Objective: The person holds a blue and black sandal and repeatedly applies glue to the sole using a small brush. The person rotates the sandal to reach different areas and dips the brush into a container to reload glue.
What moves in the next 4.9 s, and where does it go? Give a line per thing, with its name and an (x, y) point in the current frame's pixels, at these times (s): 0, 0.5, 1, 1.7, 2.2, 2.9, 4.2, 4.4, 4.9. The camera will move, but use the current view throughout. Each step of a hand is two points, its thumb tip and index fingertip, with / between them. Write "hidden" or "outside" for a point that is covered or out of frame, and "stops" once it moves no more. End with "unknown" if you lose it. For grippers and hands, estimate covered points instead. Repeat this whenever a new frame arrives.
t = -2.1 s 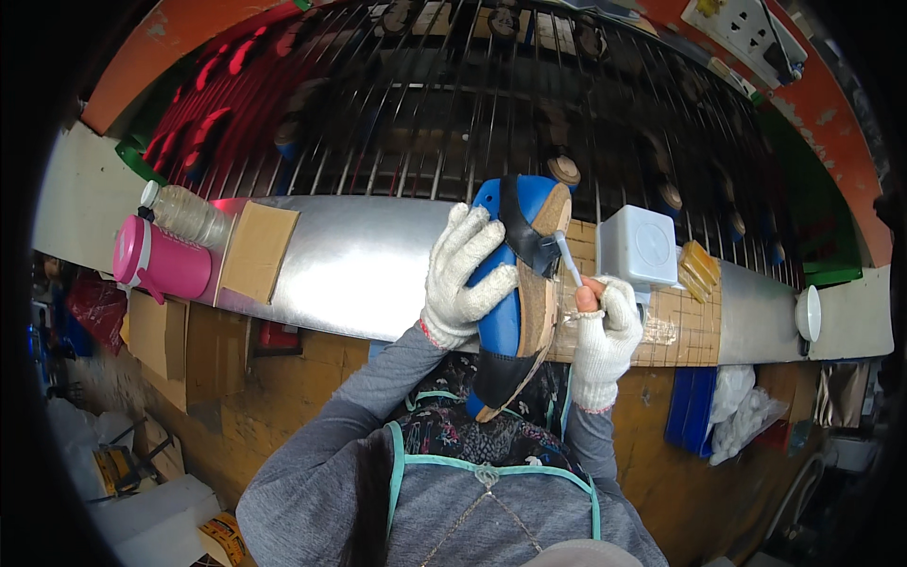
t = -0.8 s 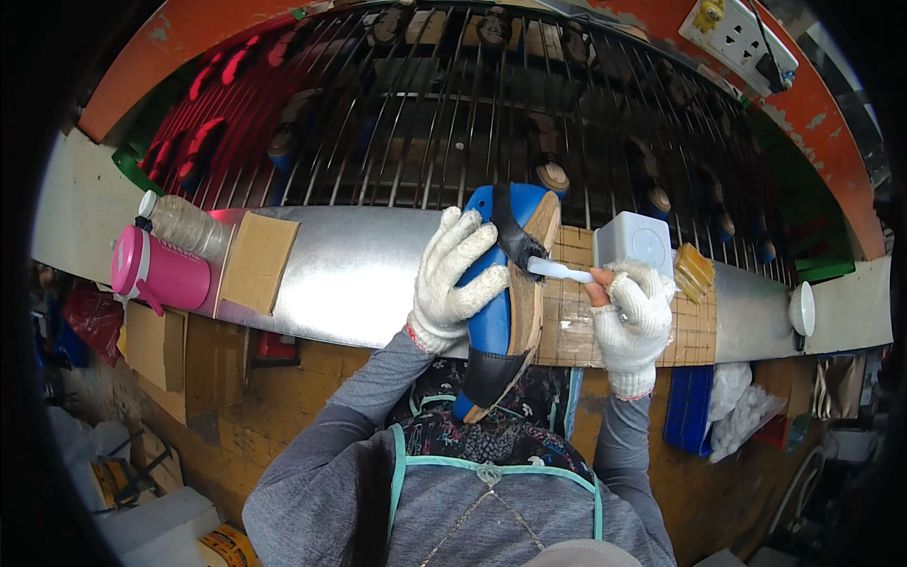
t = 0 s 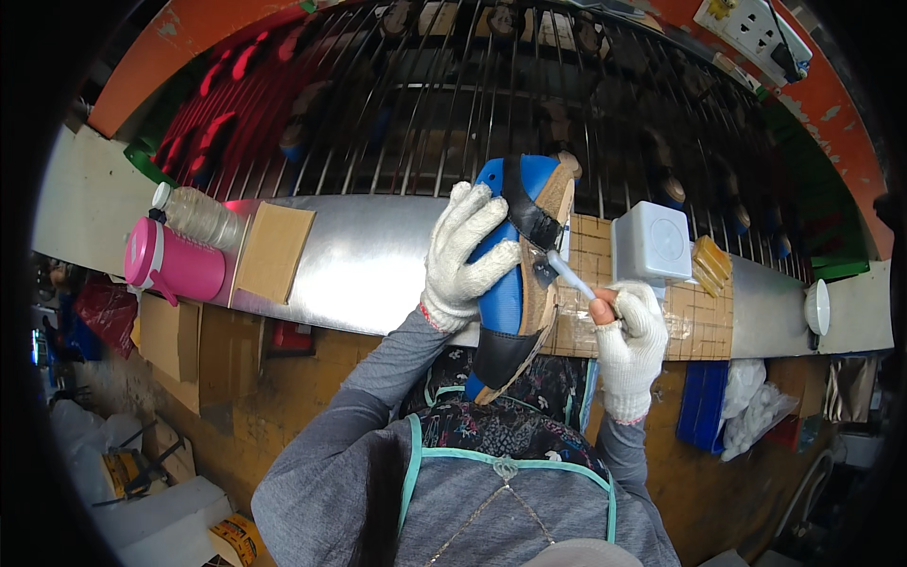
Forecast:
blue and black sandal with blue marking on sole: (519, 276) (515, 276) (506, 267) (507, 248) (504, 247) (529, 257) (520, 245) (523, 244) (527, 235)
small white glue brush: (570, 276) (568, 258) (558, 277) (551, 306) (598, 317) (625, 329) (565, 294) (562, 305) (571, 287)
left hand: (515, 261)/(518, 251) (508, 260)/(518, 254) (503, 251)/(508, 240) (507, 228)/(500, 213) (498, 220)/(482, 199) (527, 235)/(516, 206) (523, 226)/(508, 194) (521, 222)/(508, 191) (517, 217)/(506, 181)
right hand: (588, 305)/(596, 297) (594, 292)/(609, 278) (580, 298)/(589, 289) (572, 322)/(583, 309) (612, 338)/(611, 336) (635, 352)/(632, 359) (580, 317)/(590, 304) (575, 325)/(586, 311) (584, 316)/(589, 308)

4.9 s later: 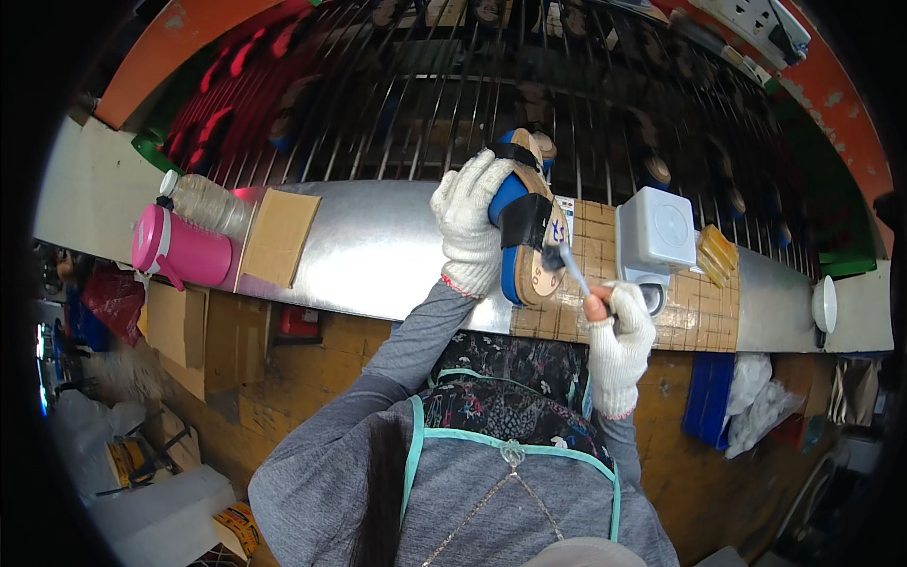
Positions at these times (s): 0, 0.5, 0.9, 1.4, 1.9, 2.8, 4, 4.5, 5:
blue and black sandal with blue marking on sole: (529, 217) (518, 217) (515, 216) (536, 231) (538, 243) (545, 286) (531, 260) (533, 272) (532, 272)
small white glue brush: (572, 269) (566, 265) (566, 258) (578, 243) (574, 232) (578, 234) (632, 281) (580, 242) (579, 238)
left hand: (519, 200)/(508, 164) (505, 210)/(497, 166) (506, 207)/(497, 164) (530, 239)/(525, 192) (519, 317)/(536, 269) (503, 353)/(553, 311) (493, 219)/(536, 229) (521, 254)/(536, 245) (518, 246)/(541, 249)
right hand: (586, 298)/(591, 292) (581, 295)/(588, 286) (579, 284)/(590, 273) (592, 265)/(601, 249) (589, 254)/(598, 237) (597, 255)/(603, 245) (639, 308)/(644, 299) (595, 270)/(603, 260) (598, 261)/(608, 245)

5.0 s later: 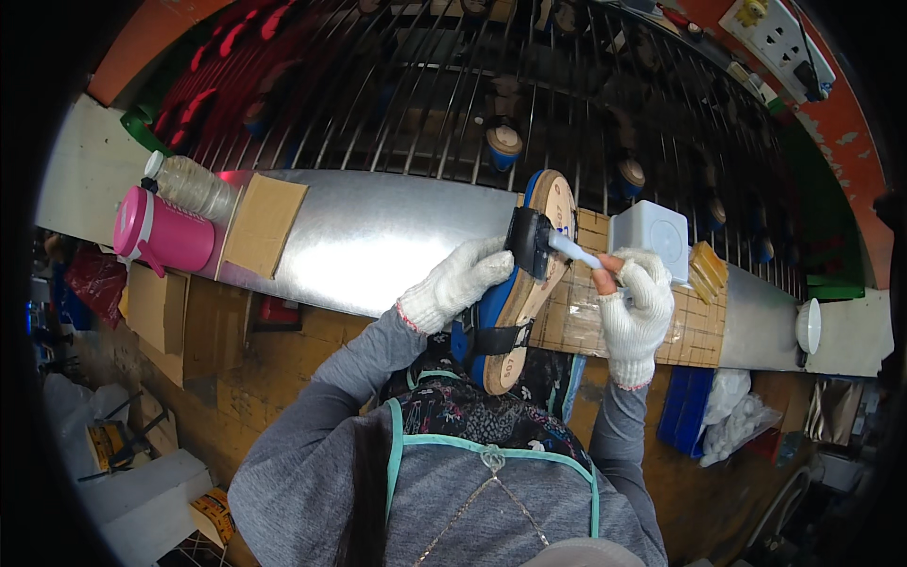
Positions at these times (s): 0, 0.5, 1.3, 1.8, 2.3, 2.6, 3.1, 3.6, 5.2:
blue and black sandal with blue marking on sole: (522, 281) (534, 286) (517, 275) (517, 258) (521, 247) (501, 238) (488, 233) (492, 243) (508, 360)
small white glue brush: (572, 249) (587, 252) (560, 264) (553, 288) (555, 303) (550, 294) (540, 278) (544, 294) (534, 313)
left hand: (511, 256)/(532, 257) (510, 236)/(538, 244) (500, 230)/(522, 231) (504, 212)/(521, 210) (506, 196)/(524, 198) (481, 192)/(500, 189) (479, 195)/(474, 183) (480, 180)/(497, 196) (518, 314)/(519, 406)
right hand: (590, 275)/(602, 259) (594, 282)/(605, 272) (578, 292)/(590, 280) (572, 311)/(583, 297) (576, 306)/(587, 295) (564, 313)/(568, 302) (561, 307)/(572, 296) (560, 313)/(568, 296) (559, 298)/(553, 283)

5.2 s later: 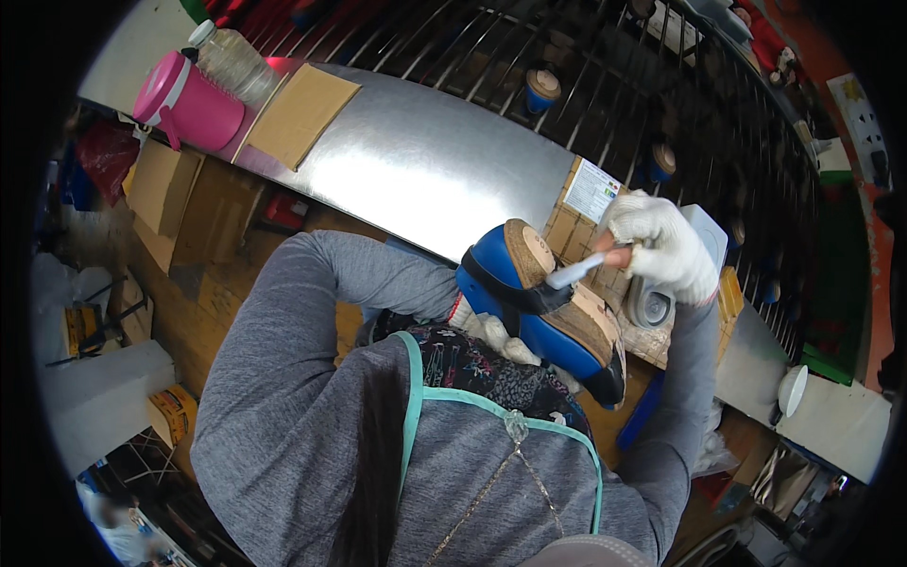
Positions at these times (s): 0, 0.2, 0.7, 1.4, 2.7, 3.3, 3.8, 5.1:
blue and black sandal with blue marking on sole: (550, 309) (544, 257) (558, 170) (437, 18) outside stops
blue and black sandal: (543, 82) (543, 82) (543, 82) (542, 62) (534, 180) (434, 133) (554, 218) (573, 230)
small white glue brush: (575, 271) (609, 221) (626, 150) (550, 74) (670, 289) (654, 314) (650, 321) (638, 222)
left hand: (557, 268)/(537, 362) (538, 209)/(578, 280) (478, 133)/(555, 158) (404, 28)/(435, 33) (507, 212)/(551, 166) (485, 166)/(486, 113) (567, 220)/(570, 175) (563, 222)/(578, 213)
right hand: (606, 264)/(602, 248) (637, 241)/(636, 226) (640, 195)/(650, 194) (538, 83)/(549, 96) (661, 294)/(656, 289) (651, 343)/(658, 343) (648, 345)/(645, 341) (648, 257)/(662, 252)

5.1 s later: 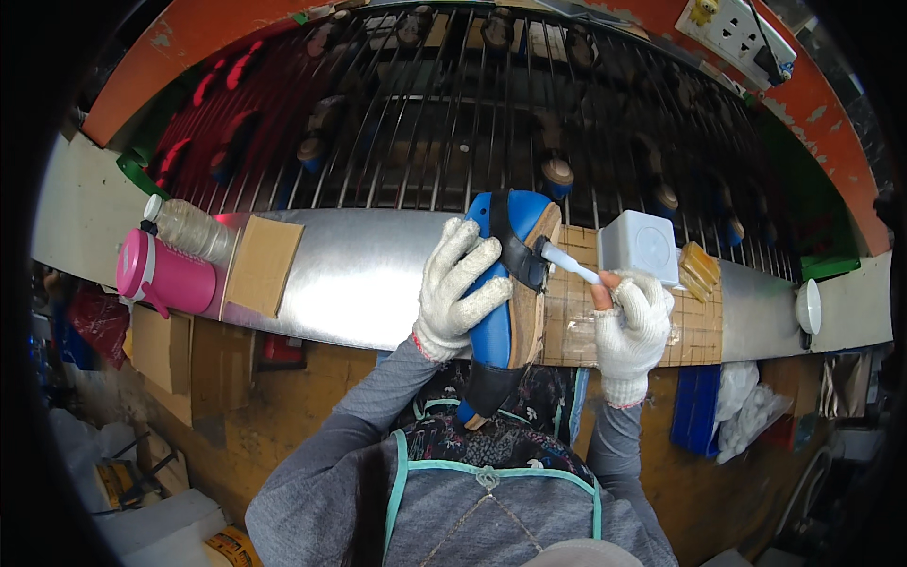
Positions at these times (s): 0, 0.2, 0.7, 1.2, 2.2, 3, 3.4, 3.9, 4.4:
blue and black sandal: (507, 302) (506, 302) (514, 298) (507, 287) (492, 283) (486, 269) (485, 252) (481, 250) (480, 240)
small white glue brush: (570, 264) (570, 268) (569, 283) (563, 304) (548, 271) (540, 321) (545, 301) (533, 285) (529, 299)
left hand: (506, 294)/(508, 285) (506, 290)/(509, 282) (514, 286)/(518, 272) (520, 277)/(504, 251) (490, 267)/(496, 260) (488, 244)/(480, 227) (489, 230)/(469, 206) (489, 234)/(460, 202) (487, 226)/(459, 190)
right hand: (591, 289)/(602, 278) (595, 293)/(606, 282) (603, 299)/(611, 284) (579, 322)/(583, 312) (576, 298)/(587, 284) (560, 335)/(573, 321) (556, 330)/(553, 333) (546, 317)/(552, 314) (540, 327)/(551, 317)

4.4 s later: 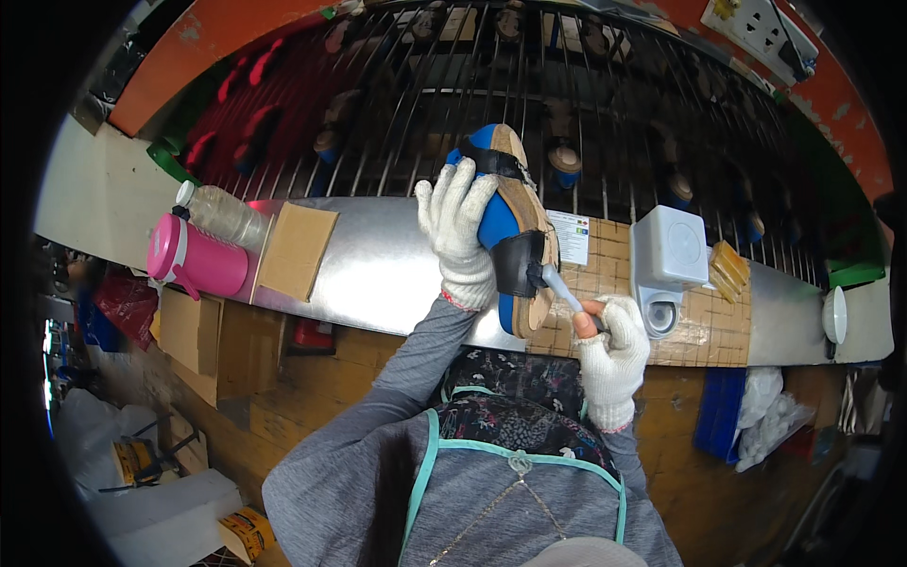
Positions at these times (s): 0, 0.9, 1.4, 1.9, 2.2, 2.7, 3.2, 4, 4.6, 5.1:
blue and black sandal: (514, 230) (523, 222) (544, 231) (562, 239) (563, 265) (575, 304) (555, 296) (527, 288) (550, 300) (542, 296)
small white glue brush: (561, 289) (577, 271) (585, 273) (590, 242) (591, 259) (607, 262) (661, 313) (662, 329) (592, 275) (586, 258)
left hand: (522, 216)/(494, 179) (509, 208)/(499, 172) (521, 221)/(518, 183) (541, 315)/(549, 250) (539, 346)/(561, 300) (540, 376)/(583, 335) (540, 334)/(564, 303) (479, 235)/(532, 249) (540, 278)/(553, 273) (533, 274)/(549, 268)
right hand: (571, 318)/(582, 308) (589, 307)/(598, 299) (589, 298)/(599, 287) (600, 269)/(609, 256) (601, 280)/(611, 266) (622, 284)/(632, 269) (670, 338)/(672, 334) (669, 352)/(672, 352) (608, 305)/(617, 294) (610, 280)/(618, 268)

